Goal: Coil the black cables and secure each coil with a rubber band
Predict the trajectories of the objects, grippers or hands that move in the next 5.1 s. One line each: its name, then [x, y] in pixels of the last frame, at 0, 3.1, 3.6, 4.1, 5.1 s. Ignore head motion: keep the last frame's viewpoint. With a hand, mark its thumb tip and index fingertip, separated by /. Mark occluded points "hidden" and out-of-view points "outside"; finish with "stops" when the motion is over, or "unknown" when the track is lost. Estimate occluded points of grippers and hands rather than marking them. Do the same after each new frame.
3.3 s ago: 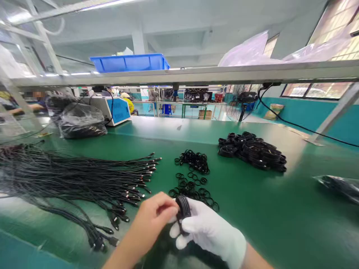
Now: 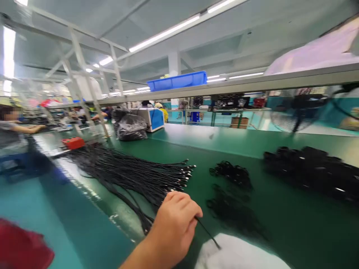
black cable: [205, 230] [259, 230] [260, 221] [263, 231] [239, 234]
left hand: [195, 223]/[205, 225] [219, 210]/[220, 224] unknown

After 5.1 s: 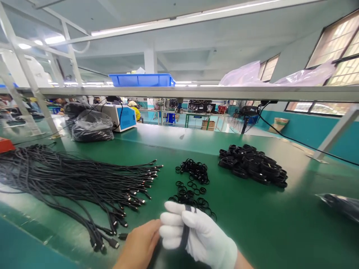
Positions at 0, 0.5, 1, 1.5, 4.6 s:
black cable: [186, 228] [186, 221] [175, 254] [179, 253] [179, 245]
left hand: [162, 228]/[167, 238] [167, 245]/[173, 252] [167, 237]/[166, 230] [170, 231]/[170, 235] [168, 229]/[181, 234]
right hand: [189, 213]/[179, 214] [180, 209]/[174, 201] [167, 257]/[154, 260] [174, 249]/[158, 260] [200, 227]/[182, 211]

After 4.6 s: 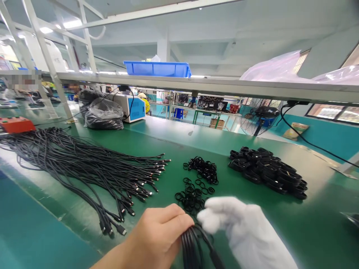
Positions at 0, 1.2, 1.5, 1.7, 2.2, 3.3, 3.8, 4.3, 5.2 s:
black cable: [192, 247] [192, 228] [192, 226] [188, 229] [187, 232] [189, 230] [199, 219] [213, 203] [201, 203]
left hand: [180, 227]/[195, 235] [189, 216]/[188, 217] [181, 219]/[192, 218] [177, 217]/[188, 219] [176, 217]/[190, 221] [179, 215]/[184, 218] [176, 206]/[180, 205] [174, 196]/[178, 198] [193, 208]/[188, 214]
right hand: [220, 232]/[197, 210] [181, 253]/[172, 241] [180, 250]/[175, 244] [177, 262]/[175, 250] [177, 259]/[180, 258] [180, 253]/[175, 244] [189, 227]/[186, 218] [202, 198]/[201, 193] [193, 211]/[194, 201]

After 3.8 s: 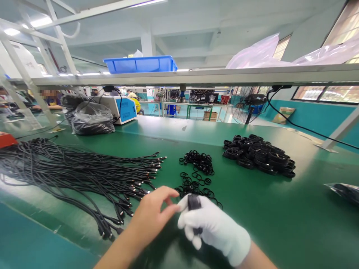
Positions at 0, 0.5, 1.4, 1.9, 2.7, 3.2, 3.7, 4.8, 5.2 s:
black cable: [195, 211] [208, 194] [197, 196] [186, 204] [194, 212] [197, 198] [205, 208] [194, 215] [191, 209]
black rubber band: hidden hidden [186, 201] [190, 206] [196, 215] [200, 220] [205, 225] hidden hidden
left hand: [173, 202]/[177, 201] [172, 193]/[176, 194] [189, 201]/[185, 208] unknown
right hand: [185, 221]/[183, 213] [197, 191]/[196, 186] [189, 204]/[190, 195] [185, 213]/[186, 203] [185, 232]/[184, 192] [191, 217]/[189, 193] [204, 232]/[197, 206] [199, 194]/[181, 226] [198, 197]/[184, 206]

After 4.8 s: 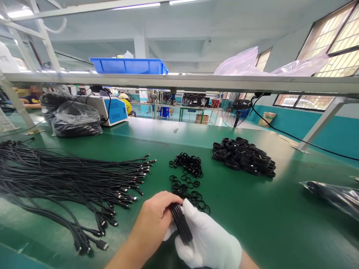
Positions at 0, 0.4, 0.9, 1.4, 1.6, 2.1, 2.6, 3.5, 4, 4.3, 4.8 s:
black cable: [180, 222] [177, 215] [174, 216] [174, 213] [175, 211] [174, 217] [175, 218] [176, 214] [174, 217] [176, 212] [177, 220]
left hand: [168, 209]/[185, 206] [165, 204]/[179, 202] [172, 200]/[175, 199] [176, 192]/[172, 198] [174, 203]/[170, 211] [178, 213]/[172, 217] [166, 208]/[168, 213] [170, 238]/[169, 241] [173, 234]/[168, 242] [174, 232]/[173, 242] [160, 212]/[163, 208]
right hand: [185, 199]/[166, 234] [184, 202]/[170, 212] [177, 212]/[164, 216] [171, 228]/[166, 202] [171, 231]/[166, 206] [172, 226]/[166, 210] [173, 229]/[168, 212] [168, 235]/[175, 218] [171, 243]/[168, 203] [172, 235]/[170, 205] [176, 237]/[168, 208]

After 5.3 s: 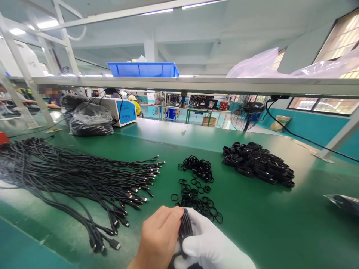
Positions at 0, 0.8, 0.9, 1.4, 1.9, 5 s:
black cable: [185, 230] [187, 222] [187, 222] [186, 219] [188, 218] hidden
left hand: [177, 216]/[188, 213] [174, 213]/[187, 202] [176, 213]/[187, 207] [177, 208]/[186, 207] [183, 222]/[181, 231] [89, 201]/[93, 204]
right hand: [185, 256]/[172, 220] [188, 244]/[176, 214] [187, 247]/[176, 215] [187, 241]/[177, 213] [188, 235]/[178, 214] [209, 200]/[214, 187]

